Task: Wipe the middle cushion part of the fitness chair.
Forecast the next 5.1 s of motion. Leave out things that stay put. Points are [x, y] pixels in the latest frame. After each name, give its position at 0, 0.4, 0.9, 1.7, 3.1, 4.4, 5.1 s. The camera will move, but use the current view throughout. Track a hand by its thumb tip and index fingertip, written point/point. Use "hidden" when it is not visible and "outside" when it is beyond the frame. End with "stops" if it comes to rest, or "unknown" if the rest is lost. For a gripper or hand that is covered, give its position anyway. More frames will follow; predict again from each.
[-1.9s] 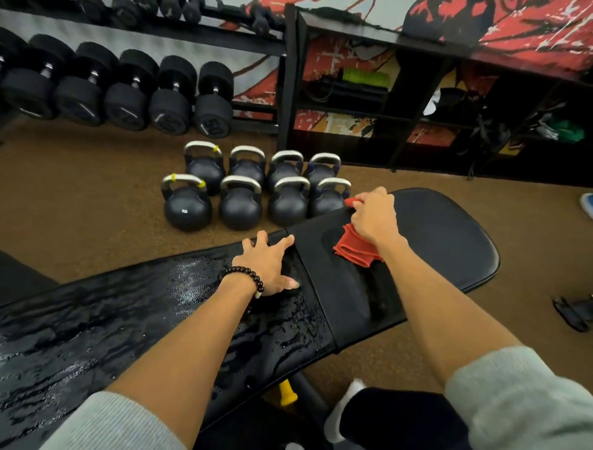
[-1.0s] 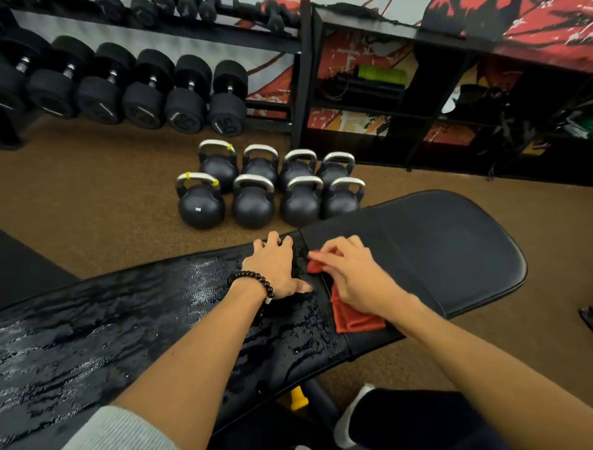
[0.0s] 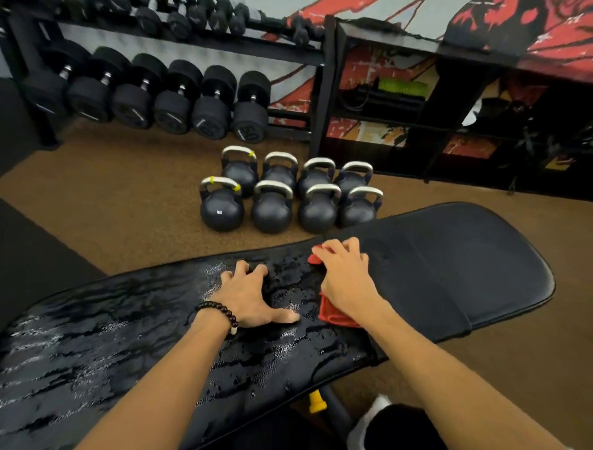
red towel: [334, 302] [322, 275] [333, 305] [339, 329] [316, 352] [334, 348] [305, 365]
left hand: [299, 319]/[266, 272] [298, 331]/[268, 270] [298, 329]/[268, 271] [299, 331]/[268, 275] [268, 396]/[252, 313] [265, 385]/[247, 312] [265, 385]/[244, 315]
right hand: [327, 276]/[317, 245] [316, 250]/[309, 229] [329, 277]/[323, 252] [336, 290]/[333, 267] [304, 340]/[293, 304] [333, 342]/[317, 306] [304, 354]/[282, 322]

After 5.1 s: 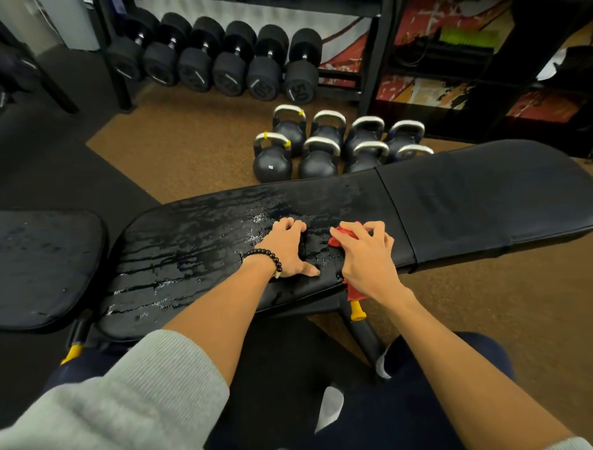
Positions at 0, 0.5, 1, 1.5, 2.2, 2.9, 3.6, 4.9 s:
red towel: [353, 264] [354, 259] [335, 261] [334, 260] [353, 259] [345, 240] [359, 212] [343, 214]
left hand: [320, 273]/[303, 225] [319, 273]/[304, 228] [315, 264]/[303, 224] [305, 308]/[291, 240] [307, 299]/[288, 238] [306, 238]/[285, 213] [314, 249]/[291, 205] [312, 253]/[288, 203]
right hand: [353, 256]/[335, 230] [354, 248]/[346, 221] [332, 247]/[331, 216] [327, 252]/[328, 219] [356, 244]/[349, 219] [338, 213]/[346, 194] [360, 204]/[347, 183] [338, 203]/[325, 183]

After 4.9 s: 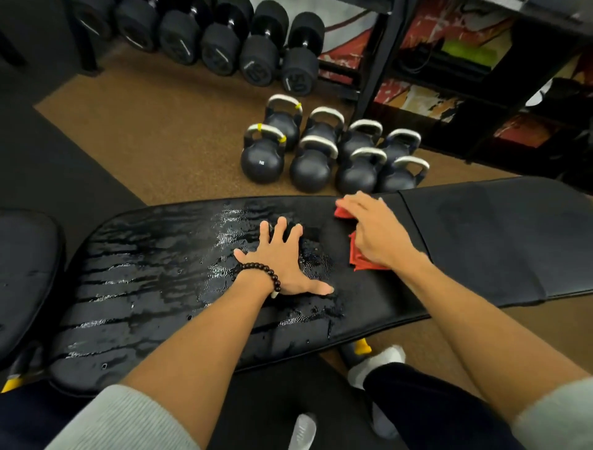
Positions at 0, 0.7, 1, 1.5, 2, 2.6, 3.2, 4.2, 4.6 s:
red towel: [363, 243] [343, 273] [372, 233] [364, 247] [392, 258] [391, 236] [362, 246] [356, 261] [375, 269]
left hand: [334, 294]/[302, 225] [332, 296]/[301, 225] [334, 297]/[302, 226] [333, 295]/[301, 226] [335, 295]/[300, 225] [334, 294]/[300, 225] [331, 298]/[301, 225] [324, 304]/[300, 225] [325, 304]/[299, 225]
right hand: [361, 231]/[344, 204] [339, 259]/[330, 221] [370, 221]/[371, 188] [364, 238]/[359, 207] [387, 242]/[393, 205] [389, 223]/[387, 192] [354, 232]/[350, 209] [342, 237]/[335, 220] [366, 252]/[361, 223]

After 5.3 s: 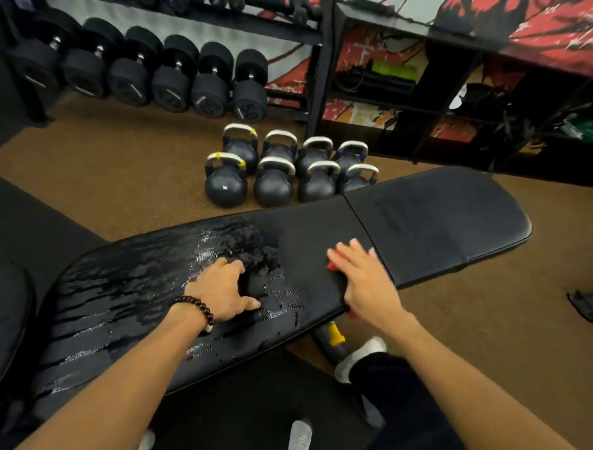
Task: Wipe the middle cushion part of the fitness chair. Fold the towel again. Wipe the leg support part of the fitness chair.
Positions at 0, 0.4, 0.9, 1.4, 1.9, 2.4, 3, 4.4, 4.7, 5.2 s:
red towel: [348, 283] [305, 323] [287, 324] [272, 286] [299, 272] [269, 254] [288, 304] [303, 288] [275, 322] [286, 310]
left hand: [261, 304]/[243, 270] [257, 319]/[239, 277] [291, 256]/[292, 265] [245, 209]/[260, 236] [256, 234]/[275, 226] [262, 256]/[263, 230] [269, 299]/[266, 271] [229, 319]/[217, 286] [216, 316]/[217, 285] [205, 319]/[218, 290]
right hand: [354, 287]/[334, 254] [305, 319]/[287, 286] [294, 270]/[286, 262] [338, 240]/[327, 249] [365, 203]/[365, 194] [300, 250]/[304, 255] [321, 297]/[322, 298] [295, 279]/[296, 255] [272, 322]/[265, 295] [282, 318]/[280, 286]

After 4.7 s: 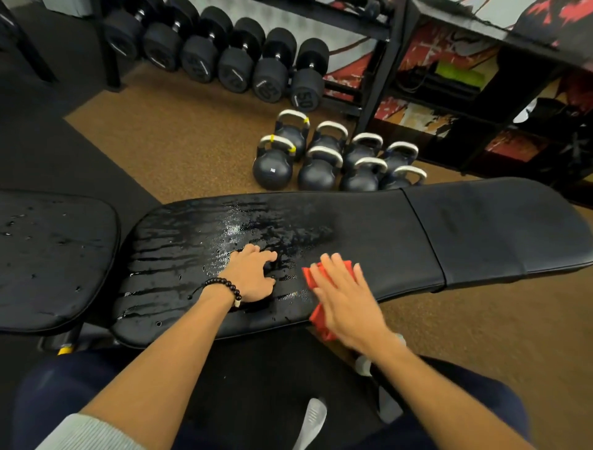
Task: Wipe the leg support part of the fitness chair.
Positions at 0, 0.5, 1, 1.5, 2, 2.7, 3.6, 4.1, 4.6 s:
red towel: [326, 295] [338, 286] [324, 290] [310, 293] [291, 300] [357, 267] [301, 285] [299, 287] [305, 293]
left hand: [271, 280]/[274, 253] [262, 280]/[274, 258] [259, 278]/[274, 258] [259, 278]/[273, 257] [260, 279]/[272, 258] [273, 253]/[270, 243] [260, 244]/[273, 236] [267, 250]/[272, 237] [256, 259]/[256, 249]
right hand: [324, 294]/[319, 269] [334, 292]/[334, 263] [321, 297]/[314, 277] [306, 301]/[302, 278] [289, 312]/[280, 288] [350, 259]/[336, 253] [302, 293]/[290, 287] [303, 299]/[286, 291] [310, 311]/[291, 292]

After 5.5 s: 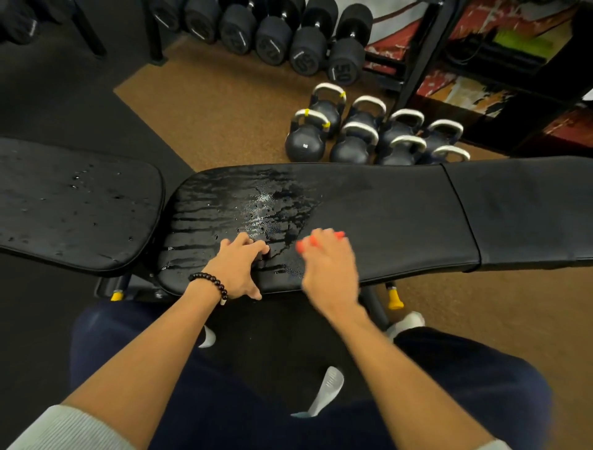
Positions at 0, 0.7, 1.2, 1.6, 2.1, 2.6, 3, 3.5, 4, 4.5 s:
red towel: [322, 255] [238, 276] [231, 275] [286, 255] [395, 231] [388, 250] [315, 271] [306, 264] [321, 235] [380, 250]
left hand: [261, 299]/[265, 250] [210, 248]/[212, 247] [207, 254]/[210, 253] [228, 248]/[229, 249] [248, 240]/[248, 241] [276, 233]/[273, 228] [280, 228]/[277, 225] [276, 229]/[276, 237] [273, 231]/[277, 234] [274, 236]/[277, 234]
right hand: [310, 260]/[303, 253] [242, 293]/[226, 283] [228, 295]/[211, 284] [278, 266]/[270, 255] [394, 224]/[393, 212] [384, 241]/[374, 224] [306, 277]/[300, 259] [296, 265]/[292, 250] [297, 236]/[316, 217] [370, 250]/[368, 233]

